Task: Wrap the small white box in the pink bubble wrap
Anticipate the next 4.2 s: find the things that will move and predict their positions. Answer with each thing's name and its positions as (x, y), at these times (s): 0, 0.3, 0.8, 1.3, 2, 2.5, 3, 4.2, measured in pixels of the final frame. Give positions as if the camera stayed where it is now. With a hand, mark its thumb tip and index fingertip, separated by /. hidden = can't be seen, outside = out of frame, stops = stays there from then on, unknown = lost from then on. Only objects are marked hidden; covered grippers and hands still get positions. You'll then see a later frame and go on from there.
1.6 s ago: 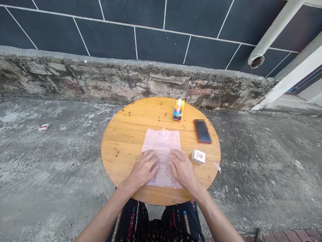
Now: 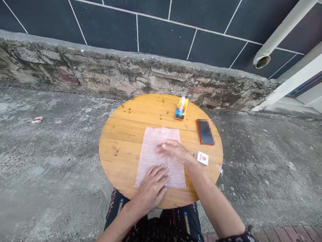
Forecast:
left hand: (165, 186)/(172, 179) (164, 188)/(172, 181) (165, 189)/(172, 181) (165, 189)/(172, 182) (154, 149)/(158, 145) (139, 145)/(145, 140) (157, 158)/(161, 149) (140, 189)/(143, 182)
right hand: (163, 146)/(159, 146) (159, 137)/(156, 138) (163, 150)/(160, 150) (170, 148)/(167, 145) (172, 149)/(170, 144) (173, 147)/(172, 142) (171, 159)/(168, 149) (167, 172)/(163, 160)

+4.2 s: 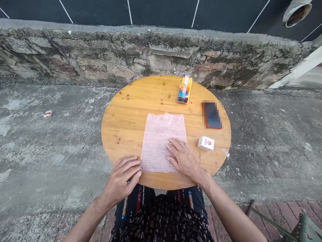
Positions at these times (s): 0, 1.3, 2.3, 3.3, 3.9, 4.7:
small white box: (206, 143) (206, 143) (206, 143) (206, 143) (205, 145) (165, 144)
left hand: (143, 174)/(145, 168) (160, 156)/(164, 145) (153, 150)/(156, 145) (145, 146)/(147, 143) stops
right hand: (170, 158)/(165, 146) (172, 143)/(170, 132) (177, 158)/(174, 148) (214, 154)/(221, 141) (205, 149)/(210, 138) (167, 150)/(166, 139)

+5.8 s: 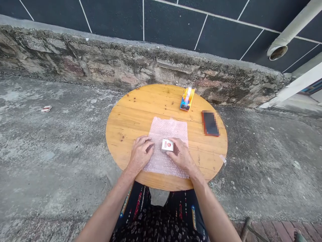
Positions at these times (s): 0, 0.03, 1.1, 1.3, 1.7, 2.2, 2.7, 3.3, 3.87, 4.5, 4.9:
pink bubble wrap sheet: (168, 146) (168, 146) (168, 146) (168, 146) (168, 146) (168, 146) (169, 145) (170, 138) stops
left hand: (152, 146)/(156, 144) (152, 146)/(155, 144) (146, 168)/(150, 163) (153, 173)/(157, 165) (156, 167)/(163, 164) (156, 165)/(163, 164) (157, 165)/(163, 164) (163, 149)/(163, 151) (167, 145)/(167, 145) stops
right hand: (168, 152)/(167, 139) (168, 152)/(167, 139) (170, 177)/(167, 173) (171, 172)/(167, 171) (174, 165)/(172, 160) (173, 151)/(171, 140) (173, 165)/(175, 146) (184, 152)/(182, 152) (185, 149)/(183, 151) (188, 149)/(186, 152) (188, 148)/(186, 148)

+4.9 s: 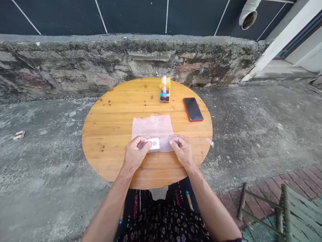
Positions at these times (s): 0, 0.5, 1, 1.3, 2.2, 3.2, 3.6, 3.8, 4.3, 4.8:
pink bubble wrap sheet: (153, 135) (152, 135) (151, 138) (152, 143) (150, 140) (152, 132) stops
left hand: (151, 143)/(150, 143) (151, 142)/(149, 144) (145, 159)/(148, 159) (146, 165)/(152, 166) (145, 159)/(149, 161) (151, 138)/(150, 137) (148, 138)/(149, 132) (144, 138)/(146, 133) (124, 157)/(122, 153) (134, 150)/(135, 153)
right hand: (171, 141)/(169, 141) (175, 145)/(176, 138) (165, 140)/(162, 133) (159, 148)/(149, 138) (161, 143)/(155, 130) (168, 135)/(164, 131) (158, 145)/(152, 142) stops

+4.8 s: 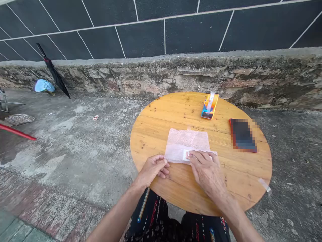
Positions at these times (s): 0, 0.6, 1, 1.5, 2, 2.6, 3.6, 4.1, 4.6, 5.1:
pink bubble wrap sheet: (188, 147) (188, 147) (188, 147) (189, 147) (190, 147) (193, 147) (196, 147) stops
left hand: (169, 159)/(168, 162) (172, 154)/(166, 150) (176, 154)/(173, 155) (178, 151)/(176, 153) (182, 151)/(178, 152) (186, 150)/(182, 152) (188, 157)/(194, 158) (186, 163)/(191, 158) (186, 164)/(194, 162) (188, 164)/(195, 161)
right hand: (193, 161)/(187, 158) (192, 161)/(187, 158) (192, 161)/(186, 157) (192, 161)/(186, 158) (192, 161)/(186, 158) (192, 162)/(186, 158) (203, 162)/(192, 155) (200, 163)/(189, 158) (200, 161)/(189, 156) (208, 163)/(198, 158)

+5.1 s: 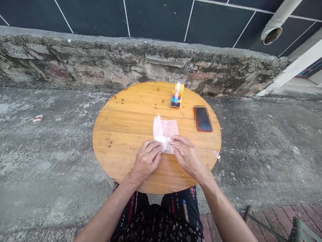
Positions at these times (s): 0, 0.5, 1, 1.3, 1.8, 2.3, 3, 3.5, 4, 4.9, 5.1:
left hand: (159, 152)/(166, 148) (154, 150)/(154, 149) (154, 148)/(152, 147) (159, 150)/(160, 149) (159, 150)/(164, 151) (159, 151)/(164, 152) (159, 150)/(163, 152) (158, 150)/(163, 153) (157, 151)/(161, 154) stops
right hand: (176, 147)/(168, 145) (168, 150)/(161, 146) (167, 152)/(160, 147) (170, 152)/(161, 149) (180, 147)/(174, 144) (183, 152)/(182, 150) (178, 148)/(181, 151) (174, 147)/(176, 149) (171, 145)/(174, 148) (172, 141)/(175, 141) (174, 147)/(173, 135)

